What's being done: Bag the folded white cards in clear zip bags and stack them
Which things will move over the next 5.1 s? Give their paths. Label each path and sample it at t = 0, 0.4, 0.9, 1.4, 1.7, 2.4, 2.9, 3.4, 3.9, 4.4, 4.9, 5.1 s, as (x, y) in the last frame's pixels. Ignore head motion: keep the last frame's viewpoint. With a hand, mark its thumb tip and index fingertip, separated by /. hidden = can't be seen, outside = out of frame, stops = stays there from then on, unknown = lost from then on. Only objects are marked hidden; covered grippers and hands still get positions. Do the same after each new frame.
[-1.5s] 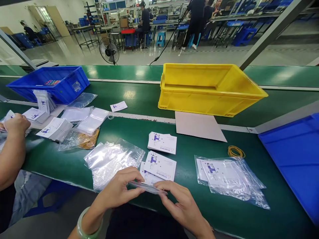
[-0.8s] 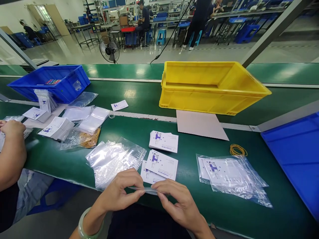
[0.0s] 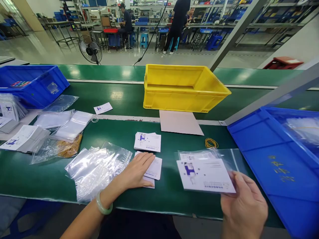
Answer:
clear zip bag with folded white card inside: (207, 174) (200, 164) stops
folded white card: (153, 167) (156, 171) (160, 169) (138, 184) (137, 192) (137, 192) (138, 189) (154, 184) (150, 200) (140, 192) (144, 195) (144, 196)
clear zip bag: hidden hidden (113, 159) (122, 160) (132, 164) (134, 167) (133, 175) (129, 178) (136, 185) (138, 190) (143, 194) (143, 195)
left hand: (153, 189)/(157, 159) (157, 189)/(163, 158) (120, 174)/(121, 174) (123, 175)/(126, 179) (134, 186)/(134, 193) (135, 185)/(137, 191) (129, 188)/(131, 196) (120, 180)/(121, 190) (134, 182)/(134, 193) (138, 182)/(134, 196) (139, 191)/(139, 197) (139, 193)/(139, 201)
right hand: (231, 174)/(231, 174) (172, 170)/(169, 166) (168, 168)/(169, 164) (144, 180)/(140, 181) (138, 183)/(134, 186) (139, 184)/(137, 191) (140, 186)/(140, 192) (159, 181)/(157, 185) (154, 197)/(146, 186) (141, 205)/(143, 183) (153, 195)/(146, 199) (151, 196)/(144, 200)

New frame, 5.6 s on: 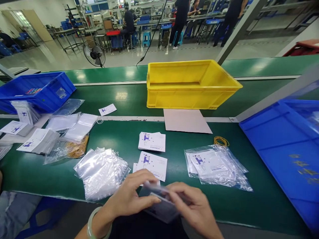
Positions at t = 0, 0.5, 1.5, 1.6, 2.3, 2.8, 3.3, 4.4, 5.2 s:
folded white card: (160, 202) (209, 164) stops
clear zip bag: (159, 201) (212, 164) stops
folded white card: (153, 165) (153, 165) (161, 176) (161, 175) (151, 178) (143, 191) (144, 194) (160, 180) (149, 200)
clear zip bag: hidden hidden (105, 168) (105, 164) (103, 153) (141, 168) (137, 167) (129, 178) (138, 185)
left hand: (160, 200)/(158, 185) (158, 184)/(164, 156) (106, 184)/(103, 178) (109, 176)/(105, 171) (111, 159)/(113, 165) (142, 184)/(137, 190) (133, 178)/(134, 188) (124, 178)/(126, 187) (136, 183)/(135, 194)
right hand: (172, 192)/(169, 197) (211, 172)/(209, 167) (164, 173)/(162, 170) (163, 173)/(162, 170) (156, 174)/(155, 166) (144, 179)/(144, 187) (143, 183)/(144, 194) (165, 181)/(162, 180) (157, 198)/(150, 183)

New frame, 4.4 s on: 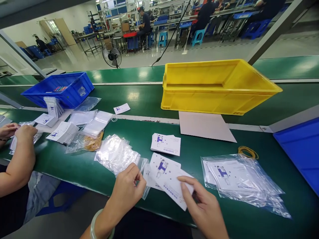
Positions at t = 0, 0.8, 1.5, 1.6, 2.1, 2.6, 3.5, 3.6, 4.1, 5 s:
folded white card: (174, 183) (163, 200) (158, 197) (159, 196) (157, 197) (235, 186) (228, 174) stops
clear zip bag: (144, 176) (153, 183) (156, 194) (157, 194) (156, 197) (240, 181) (230, 173) stops
folded white card: (164, 166) (164, 166) (164, 166) (164, 166) (164, 166) (164, 166) (177, 173) (174, 174) (153, 180) (154, 193)
clear zip bag: hidden hidden hidden hidden hidden hidden (117, 151) (117, 151) (138, 154) (150, 170)
left hand: (137, 175)/(138, 184) (149, 183)/(148, 193) (151, 184)/(152, 174) (153, 187)/(153, 190) (159, 194)/(160, 203) (171, 192)/(176, 163) (122, 159)/(121, 159) (119, 159)/(120, 162) (137, 169)/(137, 174) (143, 173)/(145, 182)
right hand: (180, 185)/(176, 184) (172, 200)/(164, 185) (168, 193)/(160, 196) (167, 195)/(159, 197) (162, 198)/(159, 207) (273, 185)/(270, 186) (185, 172)/(182, 169) (181, 171)/(179, 169) (157, 178)/(153, 179) (155, 183)/(154, 194)

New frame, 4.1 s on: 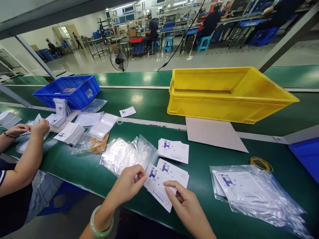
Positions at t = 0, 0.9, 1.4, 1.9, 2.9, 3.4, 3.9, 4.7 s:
folded white card: (160, 188) (162, 202) (167, 201) (184, 203) (170, 210) (168, 209) (247, 200) (243, 188)
clear zip bag: (147, 159) (159, 177) (160, 189) (157, 190) (168, 205) (165, 207) (253, 196) (245, 187)
folded white card: (173, 175) (173, 175) (173, 175) (173, 175) (173, 175) (173, 175) (173, 175) (195, 187)
left hand: (145, 175)/(144, 181) (150, 180)/(153, 190) (151, 188)/(153, 198) (152, 183)/(154, 194) (164, 199)/(165, 199) (169, 208)/(170, 216) (182, 206)/(185, 174) (142, 172)/(144, 173)
right hand: (166, 187)/(161, 187) (163, 192)/(162, 203) (170, 192)/(170, 204) (193, 212)/(185, 203) (182, 205)/(174, 206) (174, 207)/(169, 215) (291, 210)/(287, 209) (204, 187)/(198, 186)

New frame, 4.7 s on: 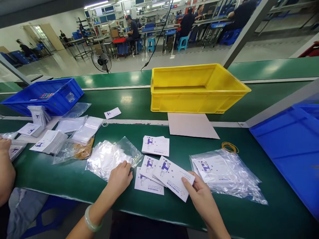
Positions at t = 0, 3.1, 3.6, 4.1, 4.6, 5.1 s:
folded white card: (174, 177) hidden (137, 209) (149, 190) (134, 189) (140, 193)
clear zip bag: (128, 153) hidden (131, 202) (126, 185) (133, 187) (137, 189)

